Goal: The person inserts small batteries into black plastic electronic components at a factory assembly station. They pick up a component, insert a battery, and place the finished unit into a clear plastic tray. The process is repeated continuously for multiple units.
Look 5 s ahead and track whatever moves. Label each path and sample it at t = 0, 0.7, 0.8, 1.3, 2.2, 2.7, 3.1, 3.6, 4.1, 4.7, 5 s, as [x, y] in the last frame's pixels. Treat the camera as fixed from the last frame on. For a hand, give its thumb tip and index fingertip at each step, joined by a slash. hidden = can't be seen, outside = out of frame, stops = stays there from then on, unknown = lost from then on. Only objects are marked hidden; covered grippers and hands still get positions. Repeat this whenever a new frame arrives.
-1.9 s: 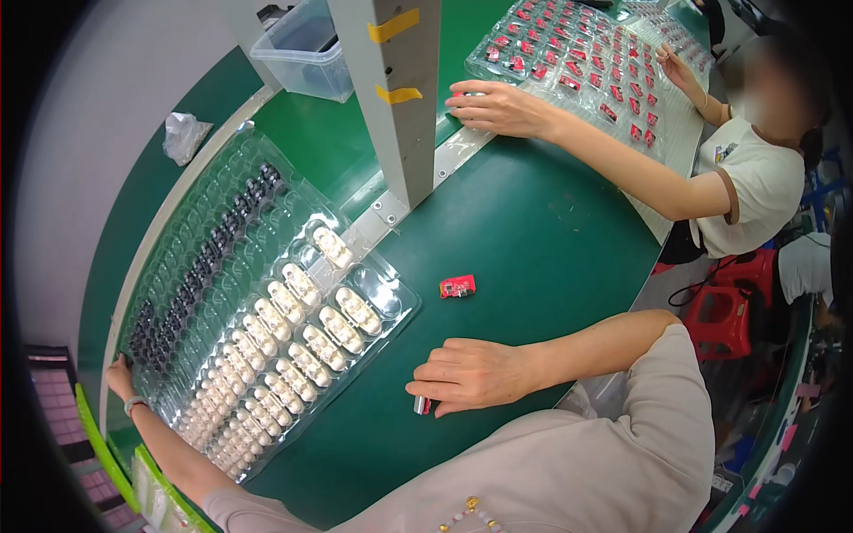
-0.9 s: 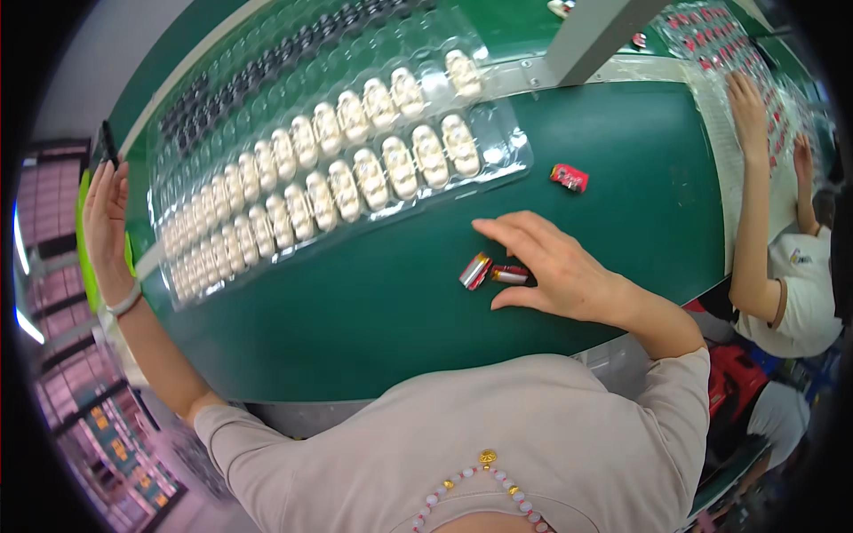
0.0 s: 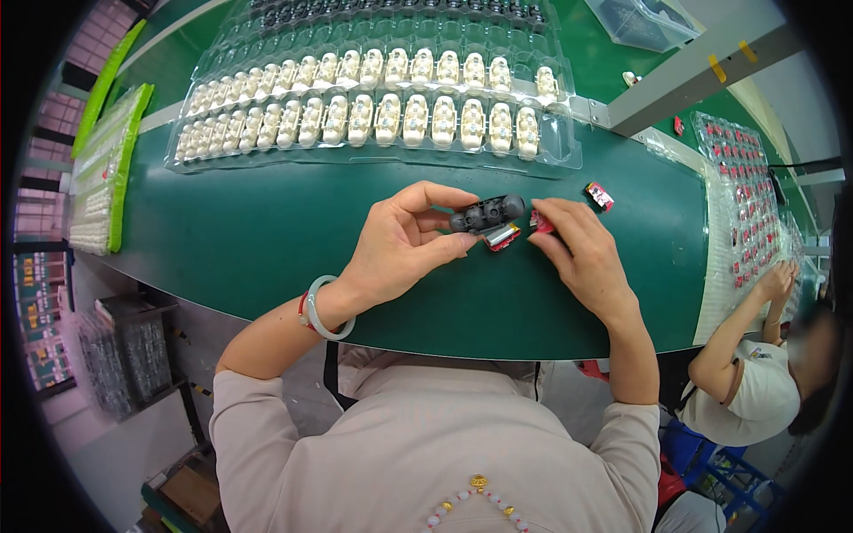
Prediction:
black plastic four-socket housing: [488, 213] [488, 254] [485, 247] [483, 273] [472, 253] [477, 260] [474, 261] [459, 253] [464, 251] [461, 256] [458, 256]
red circuit board with battery: [541, 223] [536, 248] [529, 250] [519, 260] [508, 245] [519, 272] [511, 267] [517, 253] [501, 247] [506, 254] [506, 260]
left hand: [466, 239]/[470, 199] [462, 221]/[490, 229] [456, 213]/[484, 224] [476, 255]/[497, 246] [469, 253]/[485, 229] [473, 262]/[492, 234] [468, 251]/[497, 234] [458, 225]/[495, 228] [461, 217]/[495, 220] [456, 215]/[494, 226] [458, 214]/[492, 229]
right hand: [539, 238]/[541, 213] [539, 269]/[518, 223] [528, 284]/[509, 225] [512, 301]/[499, 233] [501, 281]/[498, 213] [512, 270]/[501, 233] [497, 286]/[500, 238] [499, 287]/[512, 218] [496, 273]/[510, 208] [508, 279]/[508, 242] [511, 285]/[514, 247]

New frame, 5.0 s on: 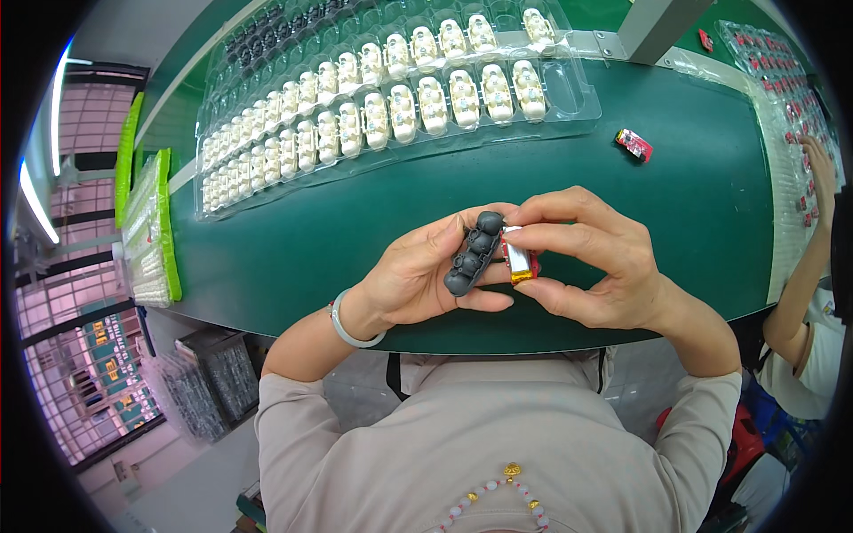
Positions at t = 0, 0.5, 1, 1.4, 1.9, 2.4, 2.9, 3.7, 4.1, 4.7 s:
black plastic four-socket housing: [473, 253] [487, 253] [497, 246] [489, 234] [499, 240] [499, 240] [500, 239] [496, 241] [498, 240] [501, 249]
red circuit board with battery: [518, 255] [532, 244] [524, 242] [542, 220] [534, 221] [535, 224] [535, 227] [535, 229] [530, 226] [519, 247]
left hand: [457, 210]/[513, 211] [472, 225]/[517, 212] [479, 256]/[511, 192] [474, 251]/[499, 190] [488, 265]/[499, 201] unknown
right hand: [535, 279]/[522, 240] [553, 265]/[547, 224] [530, 279]/[527, 221] [545, 262]/[536, 199] [540, 258]/[530, 202] [540, 259]/[529, 207] [539, 264]/[529, 209] [539, 273]/[526, 212] [535, 271]/[523, 212] [524, 288]/[517, 238]

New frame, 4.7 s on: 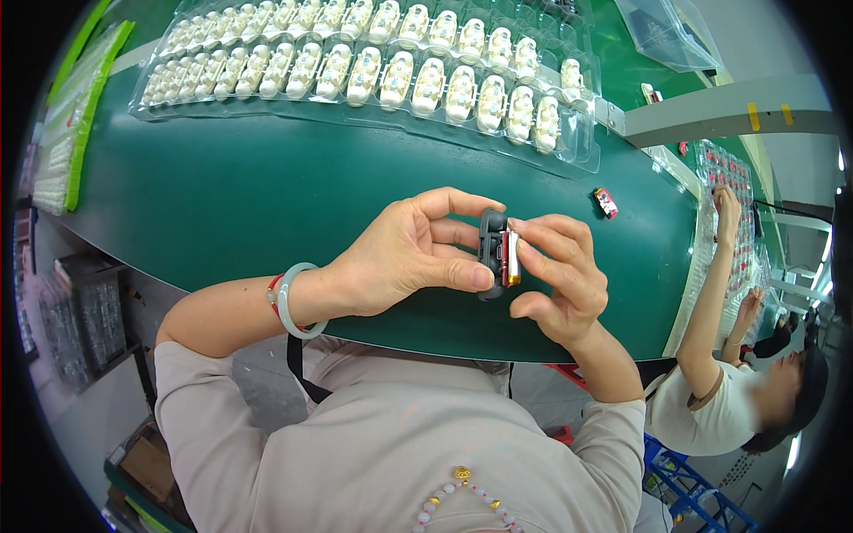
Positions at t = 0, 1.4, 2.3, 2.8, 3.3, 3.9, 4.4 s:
black plastic four-socket housing: [492, 253] [496, 263] [481, 282] [487, 292] [479, 284] [610, 245] [667, 226]
red circuit board with battery: [510, 257] hidden hidden hidden hidden hidden [674, 226]
left hand: [484, 280]/[498, 209] [468, 273]/[496, 218] [459, 282]/[475, 231] [467, 288]/[467, 229] [461, 290]/[490, 219] [472, 272]/[481, 239] [466, 292]/[470, 267]
right hand: [499, 295]/[517, 249] [499, 289]/[533, 276] [513, 300]/[527, 305] [503, 300]/[556, 304] [493, 310]/[548, 277] [501, 281]/[526, 247] [650, 231]/[685, 211]

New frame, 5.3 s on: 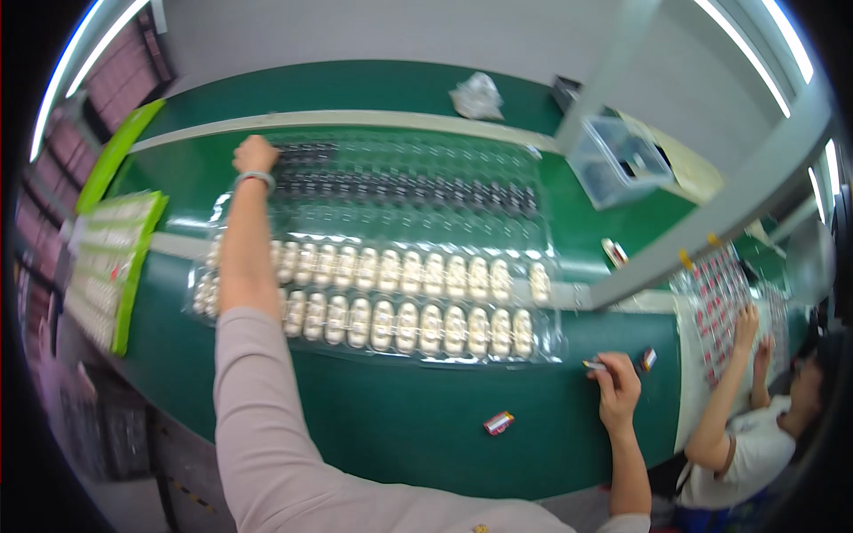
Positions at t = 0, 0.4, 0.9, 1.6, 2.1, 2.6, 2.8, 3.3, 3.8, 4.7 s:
red circuit board with battery: [594, 365] [589, 359] [577, 386] [568, 391] [575, 374] [575, 368] [575, 368] [546, 385] [554, 398] [563, 418]
black plastic four-socket housing: hidden hidden hidden hidden [261, 167] [238, 145] [231, 153] [246, 165] [256, 166] hidden
left hand: [273, 153]/[257, 149] [261, 135]/[256, 135] [250, 138]/[246, 138] [264, 153]/[248, 147] [262, 169]/[250, 164] [240, 142]/[237, 140] [239, 147]/[236, 147] [254, 159]/[249, 158] [259, 164]/[250, 161] [272, 240]/[272, 225]
right hand: [598, 368]/[598, 356] [593, 367]/[591, 358] [578, 390]/[579, 375] [564, 412]/[573, 381] [568, 392]/[582, 359] [566, 386]/[582, 354] [565, 387]/[582, 355] [544, 401]/[556, 375] [548, 411]/[562, 387] [608, 393]/[650, 356]

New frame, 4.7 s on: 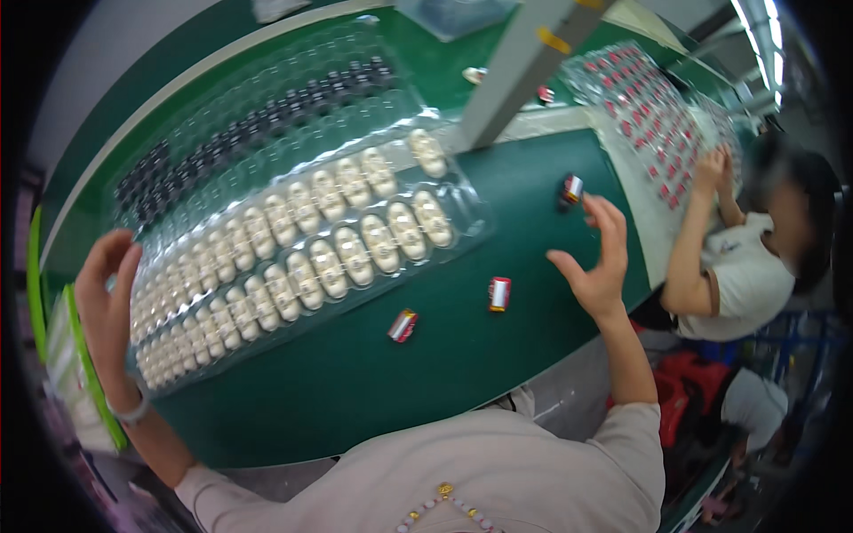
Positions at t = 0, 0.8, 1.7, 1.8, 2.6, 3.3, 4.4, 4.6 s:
black plastic four-socket housing: [568, 192] [529, 249] [463, 247] [454, 237] [394, 209] hidden hidden hidden
red circuit board with battery: [574, 188] hidden [515, 239] [522, 232] [528, 215] [535, 210] [525, 222] [528, 229]
left hand: [129, 249]/[126, 235] [526, 312]/[490, 224] [481, 281]/[474, 206] [478, 276]/[467, 201] [377, 208]/[385, 174] [120, 180]/[110, 181] [138, 192]/[129, 208] [141, 194]/[132, 205]
right hand: [550, 254]/[589, 199] [572, 261]/[520, 217] [509, 261]/[504, 225] [515, 255]/[511, 219] [541, 215]/[522, 192] [549, 209]/[536, 187] [539, 218]/[519, 195] [537, 225]/[514, 201]

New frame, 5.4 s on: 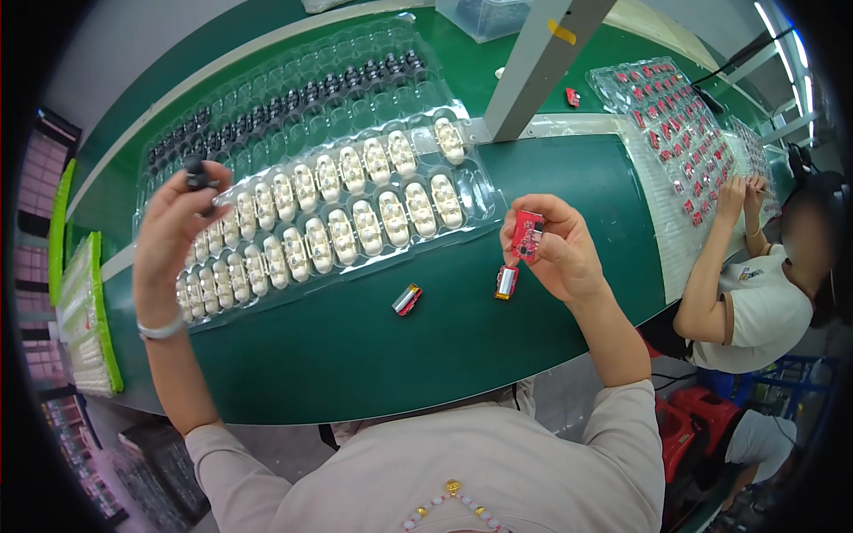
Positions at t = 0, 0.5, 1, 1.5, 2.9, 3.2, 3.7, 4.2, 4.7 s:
red circuit board with battery: [528, 236] [506, 244] [503, 251] [489, 248] [479, 267] [476, 269] [476, 267] [475, 272] [480, 267]
black plastic four-socket housing: [201, 187] [448, 267] [444, 261] [428, 262] [447, 272] stops
left hand: [208, 194]/[221, 166] [437, 259]/[462, 234] [432, 263]/[453, 232] [393, 228]/[442, 235] [437, 259]/[465, 250] stops
right hand: [537, 239]/[512, 198] [510, 251]/[494, 214] [507, 258]/[492, 220] [499, 275]/[477, 219] [474, 301]/[471, 243] [476, 303]/[469, 244] [476, 298]/[468, 243] [475, 298]/[466, 250] [477, 300]/[471, 245]

